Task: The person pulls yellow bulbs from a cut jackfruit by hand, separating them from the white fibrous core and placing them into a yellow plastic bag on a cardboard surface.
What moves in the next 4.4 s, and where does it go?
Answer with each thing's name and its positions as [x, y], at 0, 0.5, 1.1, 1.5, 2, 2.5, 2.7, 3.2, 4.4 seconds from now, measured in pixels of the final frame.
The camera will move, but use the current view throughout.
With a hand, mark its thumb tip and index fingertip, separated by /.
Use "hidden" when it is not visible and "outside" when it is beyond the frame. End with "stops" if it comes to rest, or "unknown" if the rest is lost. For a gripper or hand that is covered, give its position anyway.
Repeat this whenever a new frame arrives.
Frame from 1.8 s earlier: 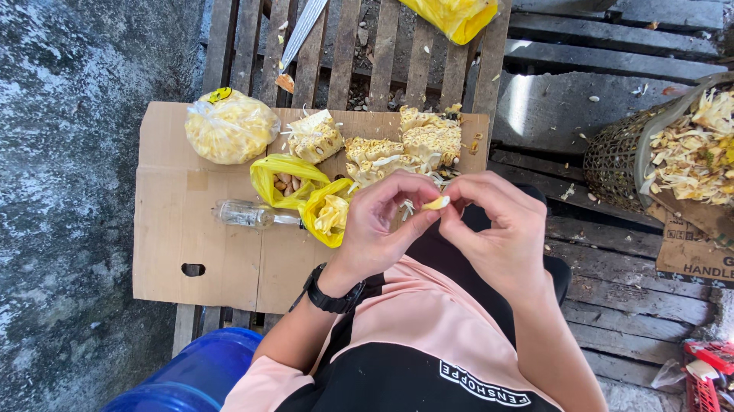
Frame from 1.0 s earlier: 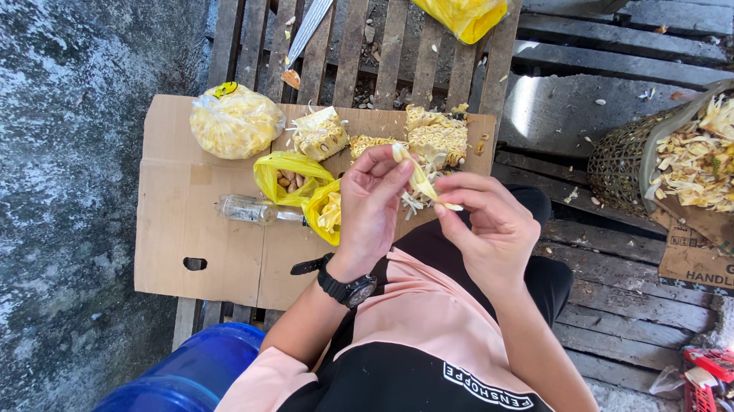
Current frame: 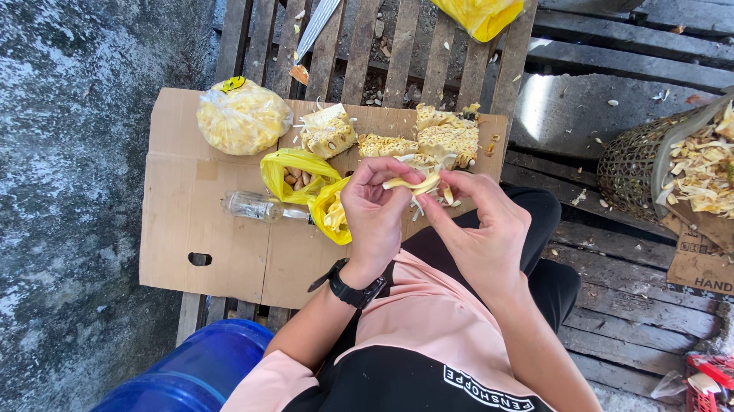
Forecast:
yellow jackfruit bulb: [417, 185] [420, 184] [417, 178] [356, 191] [357, 199] hidden hidden hidden hidden
left hand: [411, 186]/[402, 166] [397, 181]/[388, 157] [425, 190]/[424, 171] [355, 195]/[359, 183] [345, 201]/[347, 198] [387, 180]/[392, 166] [389, 178]/[394, 167] [397, 178]/[399, 172] [398, 178]/[395, 178]
right hand: [424, 200]/[445, 176] [465, 199]/[460, 180] [447, 185]/[440, 171] [421, 171]/[429, 166] [431, 177]/[430, 168] [413, 179]/[412, 170] [401, 175]/[407, 166] [409, 177]/[410, 172] [436, 182]/[439, 176]

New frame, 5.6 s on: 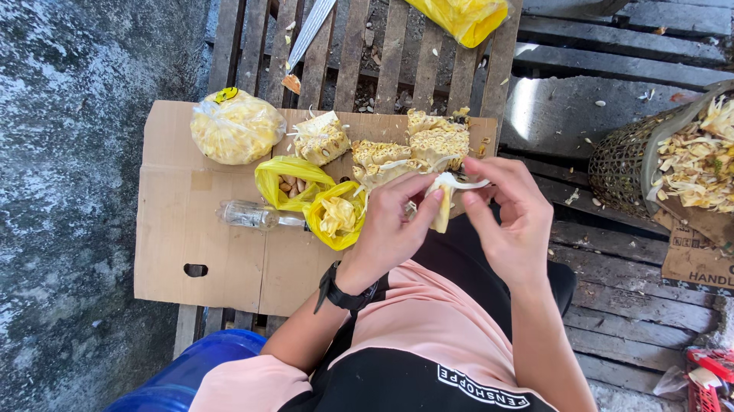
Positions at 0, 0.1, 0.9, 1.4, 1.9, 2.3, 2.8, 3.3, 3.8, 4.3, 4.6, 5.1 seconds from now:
yellow jackfruit bulb: [443, 204] [443, 205] [447, 200] [453, 198] [449, 198] [474, 189] [469, 184] [470, 191] [477, 191] [456, 183] [444, 181] [434, 187]
left hand: [437, 195]/[440, 180] [438, 194]/[443, 182] [438, 192]/[437, 176] [452, 206]/[445, 197] [452, 202]/[461, 180] [406, 164]/[414, 154] [434, 182]/[437, 171] [459, 194]/[466, 172] [463, 197]/[467, 178] [448, 183]/[451, 170] [426, 167]/[426, 157] [417, 182]/[421, 168]
right hand: [468, 196]/[471, 167] [446, 199]/[451, 172] [460, 192]/[464, 181] [454, 209]/[465, 188] [448, 205]/[450, 189] [490, 182]/[484, 174] [479, 182]/[489, 157] [471, 194]/[473, 179] [473, 188]/[472, 177] [460, 187]/[464, 175] [466, 196]/[463, 189] [455, 205]/[461, 197]

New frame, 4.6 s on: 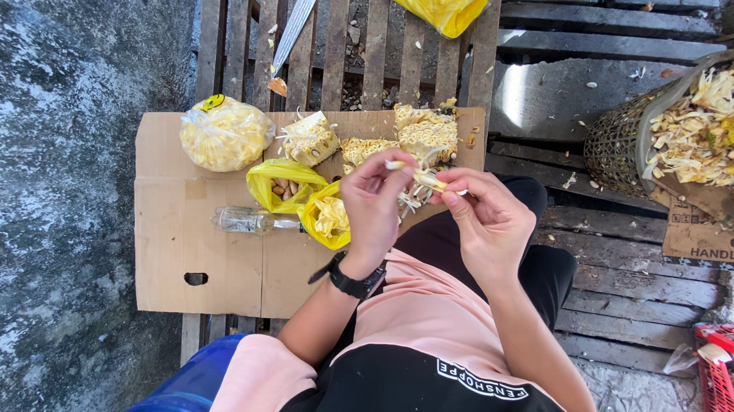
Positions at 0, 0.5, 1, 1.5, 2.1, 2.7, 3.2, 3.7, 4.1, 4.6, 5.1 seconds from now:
yellow jackfruit bulb: [427, 180] [417, 186] [427, 188] [431, 192] [431, 193] [345, 208] [330, 210] hidden hidden hidden hidden
left hand: [409, 166]/[408, 156] [400, 182]/[402, 168] [396, 168]/[397, 156] [432, 212]/[432, 191] [419, 204]/[419, 190] [336, 208]/[338, 197] [317, 217]/[318, 209] [305, 220]/[309, 199] [328, 196]/[323, 188] [377, 179]/[375, 162] [371, 177]/[376, 162]
right hand: [448, 192]/[445, 186] [439, 203]/[444, 194] [429, 214]/[434, 179] [445, 204]/[452, 170] [440, 210]/[444, 173] [414, 192]/[404, 180] [367, 217]/[361, 209] [374, 210]/[364, 194] [396, 174]/[391, 169] [403, 178]/[398, 170] [408, 179]/[407, 177]

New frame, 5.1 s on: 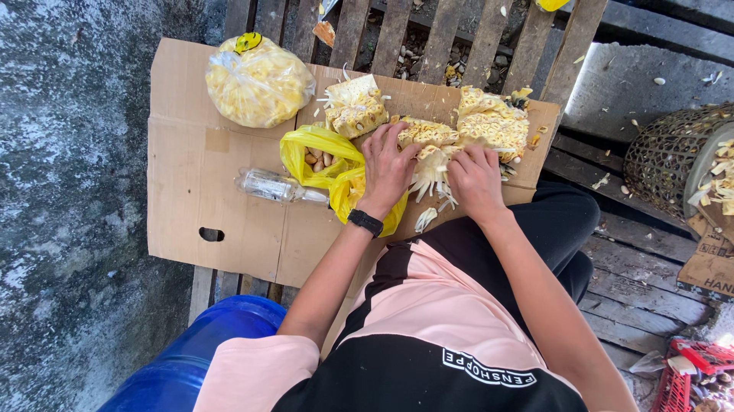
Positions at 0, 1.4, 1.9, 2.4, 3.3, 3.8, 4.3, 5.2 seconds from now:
yellow jackfruit bulb: hidden hidden hidden hidden [525, 229] [544, 267] [497, 230] [517, 235]
cut jackfruit chunk with white fibers: [428, 143] [425, 138] [423, 135] [425, 141] [475, 199] stops
left hand: [410, 161]/[420, 147] [408, 158]/[415, 152] [411, 154]/[412, 154] [407, 152]/[408, 154] [517, 231]/[523, 206] [535, 270]/[553, 243] [496, 224]/[505, 206] [508, 241]/[507, 220]
right hand: [450, 170]/[450, 168] [436, 170]/[435, 165] [421, 173]/[420, 159] [427, 177]/[432, 175] [537, 233]/[538, 212] [554, 261]/[555, 243] [555, 200]/[558, 187] [554, 219]/[555, 211]

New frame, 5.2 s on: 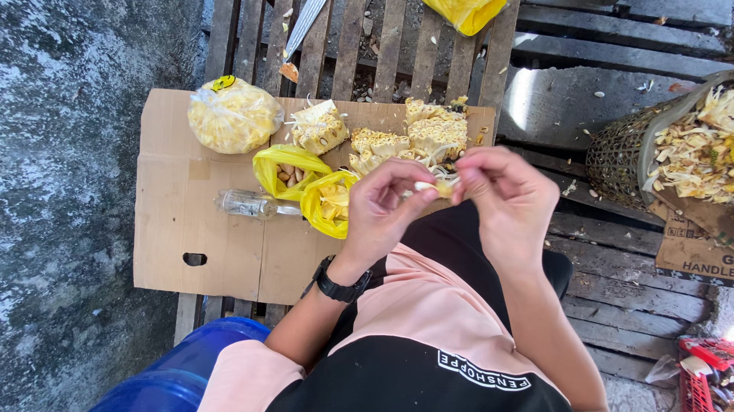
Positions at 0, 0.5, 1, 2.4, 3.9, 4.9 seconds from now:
yellow jackfruit bulb: [437, 189] [412, 175] [428, 206] [435, 176] [437, 187] [345, 192]
left hand: [432, 196]/[427, 178] [398, 185]/[398, 163] [418, 206]/[446, 181] [395, 170]/[393, 156] [432, 200]/[428, 190] [342, 193]/[342, 191]
right hand: [463, 171]/[460, 163] [434, 182]/[426, 169] [437, 202]/[442, 188] [476, 184]/[475, 172] [455, 192]/[458, 172] [422, 185]/[418, 175]

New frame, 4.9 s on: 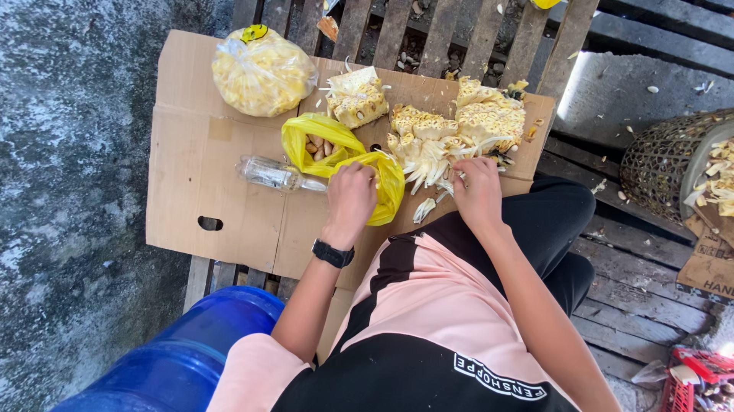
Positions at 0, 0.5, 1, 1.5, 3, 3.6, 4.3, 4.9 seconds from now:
yellow jackfruit bulb: hidden hidden hidden hidden [512, 176] [519, 205] [516, 211] [455, 173]
cut jackfruit chunk with white fibers: [423, 135] [428, 129] [426, 133] [426, 135] [434, 146] [508, 189] stops
left hand: [372, 181]/[372, 178] [425, 174]/[425, 154] [427, 172]/[424, 160] [427, 166]/[424, 149] [445, 176]/[444, 172] [507, 219]/[510, 196] [508, 219]/[522, 197] [438, 171]/[440, 138]
right hand: [458, 180]/[455, 170] [432, 163]/[439, 150] [437, 156]/[440, 157] [441, 159]/[442, 162] [523, 186]/[497, 185] [520, 215]/[515, 198] [532, 217]/[521, 203] [508, 168]/[509, 156]

